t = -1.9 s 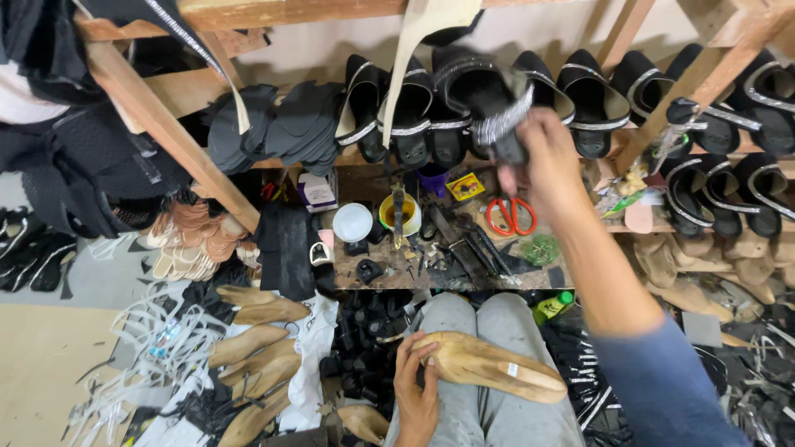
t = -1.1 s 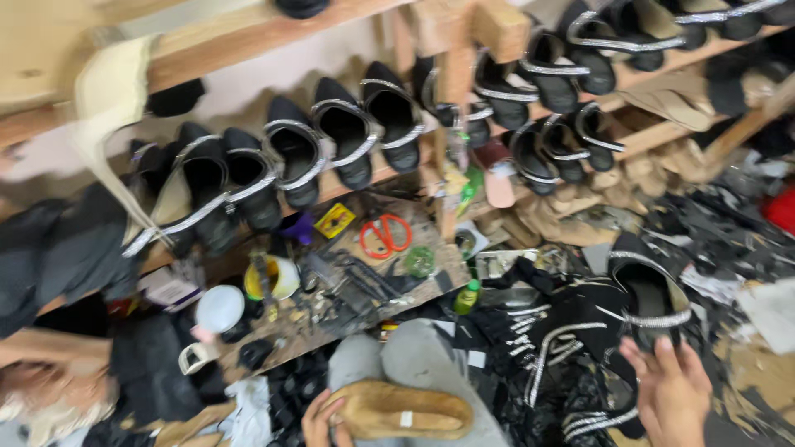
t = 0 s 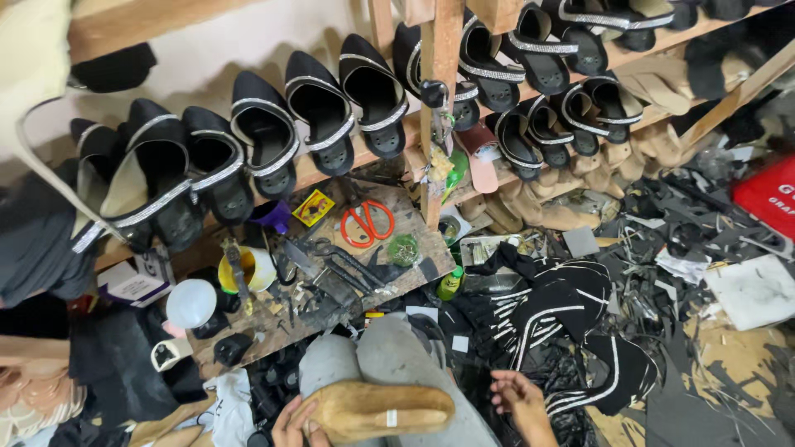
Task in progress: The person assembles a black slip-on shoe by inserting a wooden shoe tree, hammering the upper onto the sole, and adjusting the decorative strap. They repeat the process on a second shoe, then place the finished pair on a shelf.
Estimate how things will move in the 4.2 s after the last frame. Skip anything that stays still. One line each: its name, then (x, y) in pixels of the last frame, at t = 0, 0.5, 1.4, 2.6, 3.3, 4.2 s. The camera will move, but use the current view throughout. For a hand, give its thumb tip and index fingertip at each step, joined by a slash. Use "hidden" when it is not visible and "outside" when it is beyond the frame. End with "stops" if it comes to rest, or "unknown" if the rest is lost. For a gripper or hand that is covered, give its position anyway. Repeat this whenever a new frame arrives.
wooden shoe last with white sticker: (376, 410) (367, 403) (347, 382) (327, 391) (345, 394) (344, 390)
left hand: (310, 417)/(309, 400) (307, 410)/(296, 389) (310, 402)/(304, 386) outside (194, 257)/(211, 250) (307, 354)/(307, 341)
right hand: (498, 375)/(490, 367) (408, 442)/(400, 392) (382, 404)/(379, 369) (370, 401)/(363, 362) (388, 407)/(380, 376) (383, 404)/(374, 370)

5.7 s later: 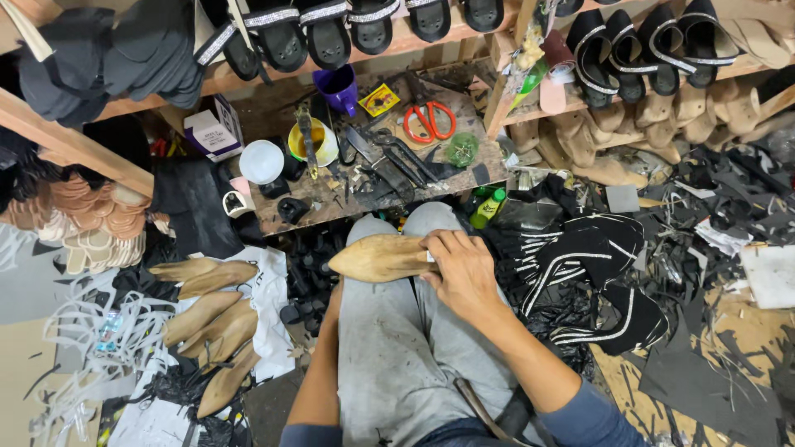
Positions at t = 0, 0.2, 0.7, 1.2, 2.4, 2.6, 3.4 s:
wooden shoe last with white sticker: (391, 258) (395, 257) (416, 253) (416, 253) (416, 253) (416, 253) (398, 252)
left hand: (366, 257)/(385, 260) (365, 302)/(380, 303) (374, 378)/(373, 366) (392, 372)/(387, 368) (392, 378)/(390, 370) (400, 399)/(402, 383) (375, 301)/(351, 274)
right hand: (422, 279)/(424, 247) (426, 281)/(428, 248) outside/(306, 419) (319, 321)/(278, 345) (308, 257)/(301, 268) (300, 359)/(278, 355) (431, 272)/(427, 237)

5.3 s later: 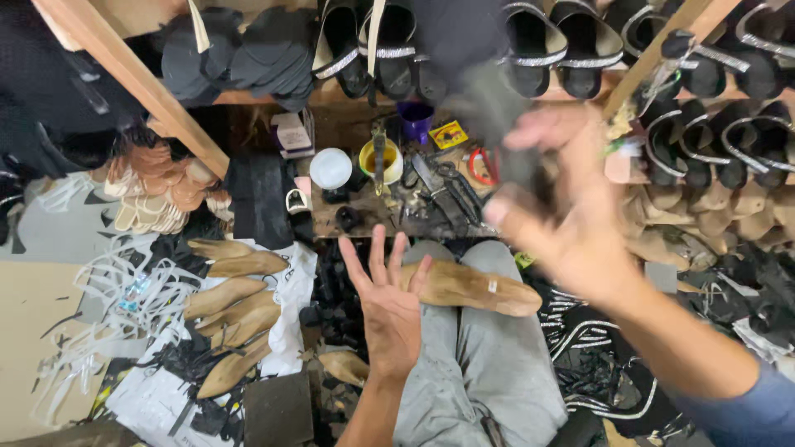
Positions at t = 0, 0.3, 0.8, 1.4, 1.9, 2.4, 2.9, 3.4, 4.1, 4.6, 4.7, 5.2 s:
wooden shoe last with white sticker: (472, 288) (453, 289) (443, 321) (441, 324) (435, 334) (430, 310) (415, 271) (435, 290) (471, 287) (461, 288) (446, 287) (445, 292)
black pointed insole: (491, 106) (352, 323) (397, 280) (396, 290) (394, 289) hidden hidden hidden (459, 264) (471, 272) (463, 270) (450, 275)
left hand: (376, 307)/(366, 254) (320, 311)/(358, 285) (376, 305)/(434, 282) (382, 310)/(451, 291) (370, 323)/(452, 296) (412, 289)/(446, 278) (376, 240)/(427, 240) (427, 295)/(455, 264) (477, 298)/(501, 251) (469, 247)/(474, 219) (440, 247)/(436, 220) (427, 298)/(414, 261)
right hand: (448, 268)/(441, 191) (483, 317)/(477, 264) (456, 371)/(463, 330) (452, 377)/(463, 332) (445, 393)/(461, 345) (468, 360)/(464, 312) (458, 344)/(464, 307) (471, 377)/(450, 319) (524, 310)/(547, 283) (497, 312)/(462, 279) (497, 310)/(458, 273) (499, 306)/(462, 271)

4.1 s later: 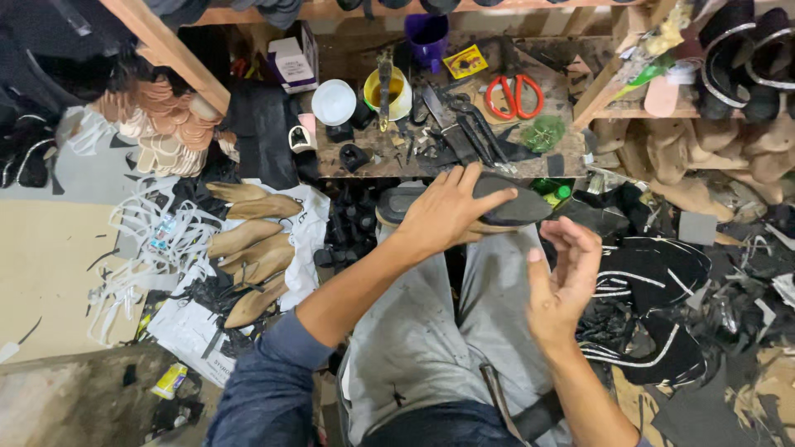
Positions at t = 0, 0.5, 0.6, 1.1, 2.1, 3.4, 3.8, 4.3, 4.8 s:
wooden shoe last with white sticker: (478, 227) (467, 228) (451, 227) (450, 231) (466, 233) hidden hidden hidden hidden
black pointed insole: (466, 202) (479, 211) (470, 209) (456, 215) (465, 219) (446, 215) (443, 218) (441, 218) (435, 220)
left hand: (484, 239)/(512, 188) (475, 182)/(483, 151) (444, 182)/(441, 153) (430, 238)/(418, 199) (436, 242)/(422, 201) stops
right hand: (533, 252)/(560, 222) (505, 254)/(469, 218) (505, 251)/(465, 212) (507, 248)/(469, 210) (549, 116)/(554, 114) (422, 214)/(423, 205) stops

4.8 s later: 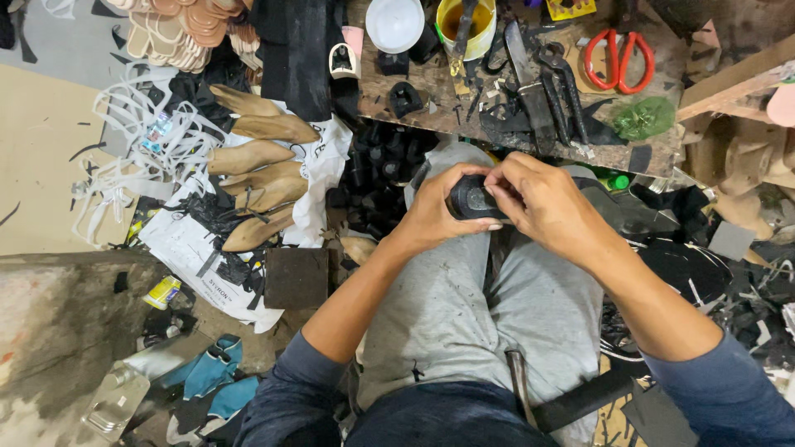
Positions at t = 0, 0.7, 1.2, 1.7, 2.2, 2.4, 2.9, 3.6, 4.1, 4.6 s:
wooden shoe last with white sticker: hidden hidden (521, 221) (527, 224) (533, 228) (510, 215) (540, 228) (523, 345) (525, 368) (533, 285)
black pointed insole: (497, 199) (531, 198) (523, 199) (545, 200) (537, 203) (544, 200) (541, 200) (527, 253) (515, 298) hidden
cobbler's hammer with black handle: (576, 401) (576, 401) (557, 403) (567, 256) (614, 307) (529, 242) (563, 358) (566, 402) stops
left hand: (494, 228)/(487, 176) (491, 223)/(483, 171) (486, 223)/(480, 170) (500, 224)/(500, 173) (497, 223)/(494, 173) (496, 220)/(495, 172) (513, 243)/(569, 185) (519, 319)/(556, 301) (525, 350)/(526, 286) (515, 317)/(517, 249)
right hand: (489, 194)/(493, 182) (494, 215)/(483, 188) (585, 388)/(565, 348) (541, 284)/(548, 271) (548, 289)/(553, 272) (511, 256)/(514, 243) (571, 360)/(569, 335) (598, 310)/(607, 264) (548, 303)/(558, 302) (603, 230)/(586, 236)

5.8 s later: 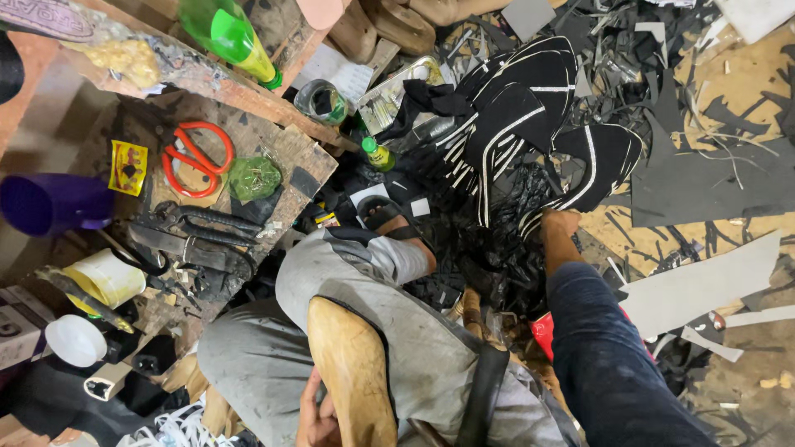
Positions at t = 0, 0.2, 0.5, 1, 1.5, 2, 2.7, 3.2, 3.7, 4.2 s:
wooden shoe last with white sticker: (353, 372) (354, 368) (357, 371) (361, 367) (339, 443) outside outside outside outside outside
black shoe upper with rhinestone strap: (594, 165) (593, 161) (594, 164) (707, 153) (475, 200) (222, 436) outside (297, 442) outside outside
left hand: (323, 399)/(320, 367) (322, 401)/(318, 369) (328, 396)/(325, 364) (375, 434)/(328, 347) outside/(305, 435) outside outside outside outside outside
right hand: (542, 201)/(565, 210) (540, 203)/(549, 213) (571, 197)/(571, 203) (686, 158)/(683, 160) (575, 222)/(558, 189) outside/(283, 355) (400, 396)/(400, 392) (406, 403)/(408, 399) (395, 412)/(392, 404) (417, 441)/(404, 426)

